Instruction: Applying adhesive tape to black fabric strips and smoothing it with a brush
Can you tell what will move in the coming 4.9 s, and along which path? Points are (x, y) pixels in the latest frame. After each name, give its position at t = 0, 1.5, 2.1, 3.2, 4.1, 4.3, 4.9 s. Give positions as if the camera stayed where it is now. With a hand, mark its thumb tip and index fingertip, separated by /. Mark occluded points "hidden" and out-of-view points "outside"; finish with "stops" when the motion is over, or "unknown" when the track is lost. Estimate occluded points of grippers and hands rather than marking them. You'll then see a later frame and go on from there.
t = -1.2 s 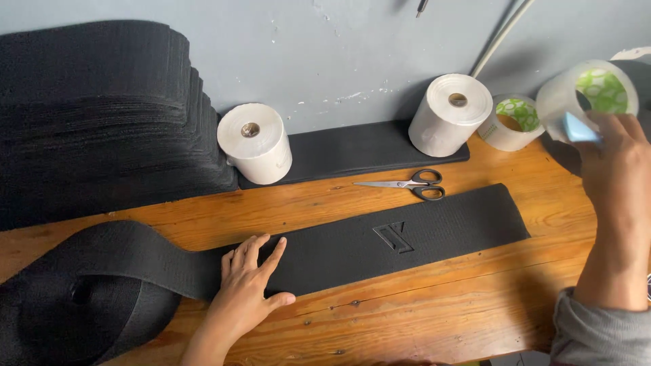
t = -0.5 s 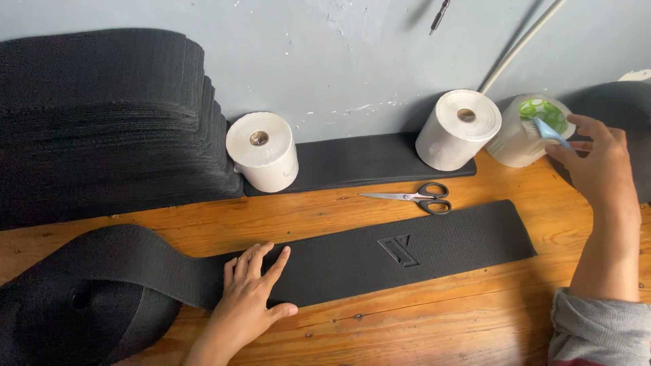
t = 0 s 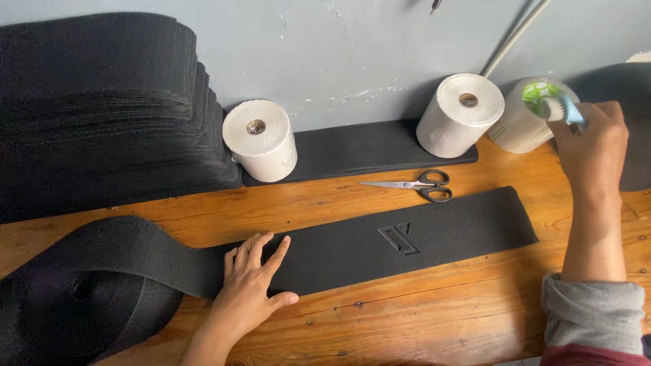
clear tape roll with green core: (534, 112) (576, 186) (588, 192) stops
light blue brush: (565, 111) (581, 213) (524, 209) (545, 207) (548, 202) (553, 202) (554, 202)
right hand: (553, 117)/(566, 114) (574, 210)/(585, 192) (536, 219)/(525, 203) (533, 212)/(536, 219) (531, 211)/(526, 196) (531, 209)/(535, 197) (527, 211)/(534, 197)

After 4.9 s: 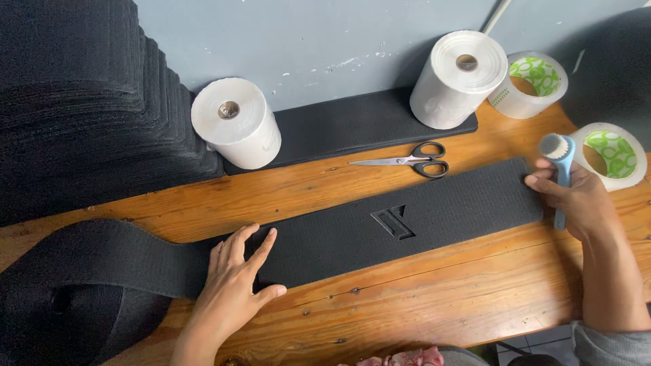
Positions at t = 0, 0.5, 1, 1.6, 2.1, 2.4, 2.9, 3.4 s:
light blue brush: (561, 168) (559, 168) (560, 167) (558, 167) (554, 167) (556, 167) (553, 168) (546, 167)
right hand: (532, 179)/(540, 163) (526, 183)/(536, 168) (528, 181)/(537, 166) (527, 182)/(536, 167) (525, 183)/(533, 170) (528, 184)/(535, 171) (529, 187)/(534, 170) (525, 181)/(530, 175)

